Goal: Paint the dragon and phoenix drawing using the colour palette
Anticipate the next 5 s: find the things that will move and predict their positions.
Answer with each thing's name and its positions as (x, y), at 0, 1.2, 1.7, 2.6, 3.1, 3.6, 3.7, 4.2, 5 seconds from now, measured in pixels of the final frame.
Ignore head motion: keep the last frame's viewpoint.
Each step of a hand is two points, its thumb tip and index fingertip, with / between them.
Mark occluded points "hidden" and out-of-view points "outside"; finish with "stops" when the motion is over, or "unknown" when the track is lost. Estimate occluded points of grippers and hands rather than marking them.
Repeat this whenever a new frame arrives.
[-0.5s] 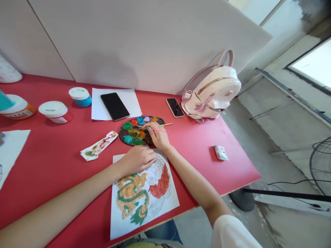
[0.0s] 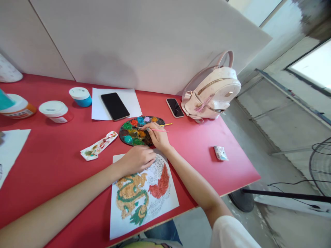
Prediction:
pink paintbrush: (153, 130) (198, 178) (199, 177) (197, 179) stops
right hand: (148, 128)/(140, 129) (195, 171)/(188, 183) (190, 171)/(183, 184) (185, 170)/(178, 182) (185, 171)/(178, 182) (184, 171)/(178, 184) stops

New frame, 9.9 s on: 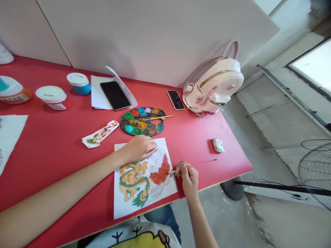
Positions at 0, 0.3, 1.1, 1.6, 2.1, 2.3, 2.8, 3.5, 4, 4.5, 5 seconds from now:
pink paintbrush: (193, 166) (193, 166) (189, 168) (196, 169) (188, 171) (192, 169) (188, 171) (193, 170) (188, 170) (188, 170) (189, 173)
right hand: (182, 162)/(176, 175) (182, 162)/(177, 175) (179, 165)/(176, 180) (184, 163)/(178, 176) (176, 168)/(173, 183) (182, 165)/(177, 180) (176, 170)/(173, 183) (184, 162)/(173, 169) (182, 165)/(169, 172) (178, 165)/(169, 171) (178, 166)/(170, 174)

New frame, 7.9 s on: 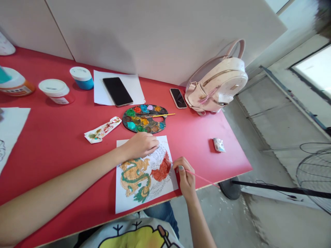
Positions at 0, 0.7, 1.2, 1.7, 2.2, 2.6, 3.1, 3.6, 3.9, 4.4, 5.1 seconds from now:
right hand: (181, 163)/(172, 171) (179, 164)/(171, 170) (181, 163)/(173, 172) (182, 165)/(174, 177) (182, 165)/(173, 178) (180, 165)/(172, 180) (183, 166)/(174, 178) (185, 165)/(174, 176) (184, 164)/(175, 175) (183, 166)/(173, 178) (181, 166)/(173, 181)

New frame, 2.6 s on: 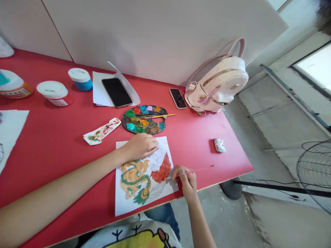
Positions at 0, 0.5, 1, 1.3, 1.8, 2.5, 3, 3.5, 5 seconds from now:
pink paintbrush: (190, 172) (195, 171) (194, 171) (194, 171) (192, 171) (192, 171) (191, 154) (159, 120) (156, 120)
right hand: (181, 167)/(173, 181) (184, 167)/(174, 179) (185, 166)/(174, 178) (185, 166)/(175, 177) (183, 167)/(173, 180) (181, 167)/(173, 183) (179, 146)/(174, 147) (153, 118)/(149, 119) (152, 118)/(143, 119)

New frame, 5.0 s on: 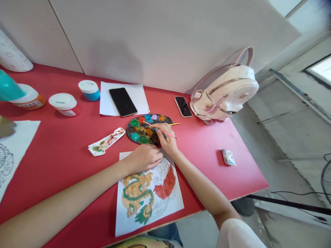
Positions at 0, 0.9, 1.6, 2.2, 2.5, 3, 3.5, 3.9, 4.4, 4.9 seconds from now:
pink paintbrush: (161, 130) (161, 129) (160, 129) (162, 129) (163, 129) (160, 129) (184, 132) (199, 201) (197, 222) (196, 223)
right hand: (158, 128)/(148, 129) (159, 128)/(150, 129) (159, 127)/(150, 130) (160, 127)/(152, 129) (160, 127)/(151, 129) (159, 127)/(151, 129) (175, 128)/(171, 128) (197, 192)/(189, 203) (182, 214)/(174, 221) (177, 208)/(173, 218)

